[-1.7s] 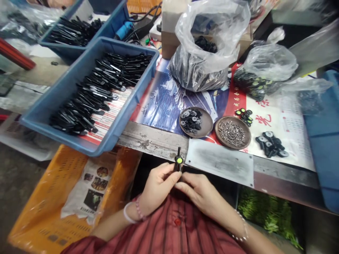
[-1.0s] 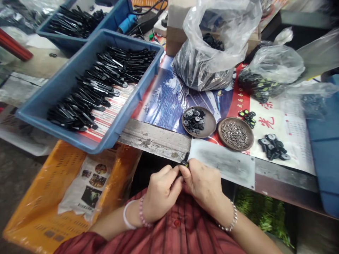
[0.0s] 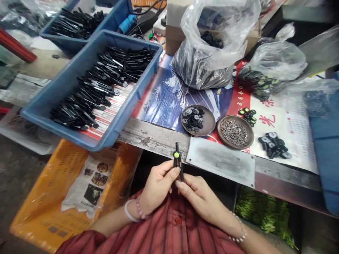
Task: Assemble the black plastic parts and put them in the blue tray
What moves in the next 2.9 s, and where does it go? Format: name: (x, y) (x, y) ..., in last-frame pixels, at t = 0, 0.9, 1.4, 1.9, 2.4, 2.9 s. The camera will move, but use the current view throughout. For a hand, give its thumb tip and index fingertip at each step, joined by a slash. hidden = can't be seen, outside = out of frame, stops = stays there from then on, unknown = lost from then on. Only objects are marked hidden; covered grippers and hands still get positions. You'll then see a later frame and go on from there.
black compass with green cap: (177, 159) (169, 159) (166, 168) (168, 171) (165, 174) (134, 172)
left hand: (178, 167)/(183, 165) (170, 167)/(175, 165) (159, 184)/(176, 172) (165, 176)/(170, 169) (156, 179)/(166, 168) (134, 164)/(134, 160)
right hand: (178, 180)/(182, 193) (172, 180)/(180, 193) (173, 189)/(179, 204) (161, 182)/(163, 181) (168, 167)/(171, 172) (146, 174)/(148, 174)

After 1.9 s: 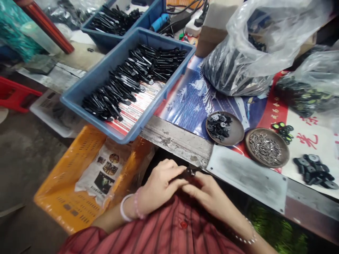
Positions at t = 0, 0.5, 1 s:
black compass with green cap: (189, 174) (186, 176) (153, 168)
left hand: (186, 178)/(190, 172) (176, 180)/(189, 171) (155, 160)/(153, 155)
right hand: (183, 184)/(182, 183) (191, 170)/(192, 175) (165, 173)/(165, 172)

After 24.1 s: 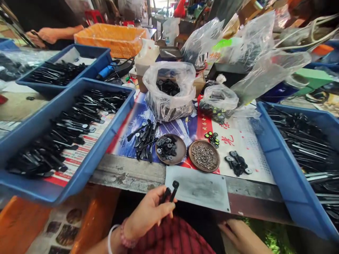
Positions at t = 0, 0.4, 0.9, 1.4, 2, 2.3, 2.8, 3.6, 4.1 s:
pair of black plastic compass legs: (171, 193) (169, 196) (162, 192) (161, 192) (167, 192) (173, 195) (180, 201) (180, 212) (182, 206)
small dark washer: hidden hidden hidden hidden (183, 169) (188, 182) (186, 190) hidden hidden
left hand: (178, 203)/(175, 203) (172, 204)/(173, 206) (166, 201)/(165, 202) (164, 201)/(164, 202) (173, 201)/(170, 202) (179, 205)/(175, 206) (185, 213)/(179, 213) (180, 201)/(181, 204) (186, 208)/(181, 208)

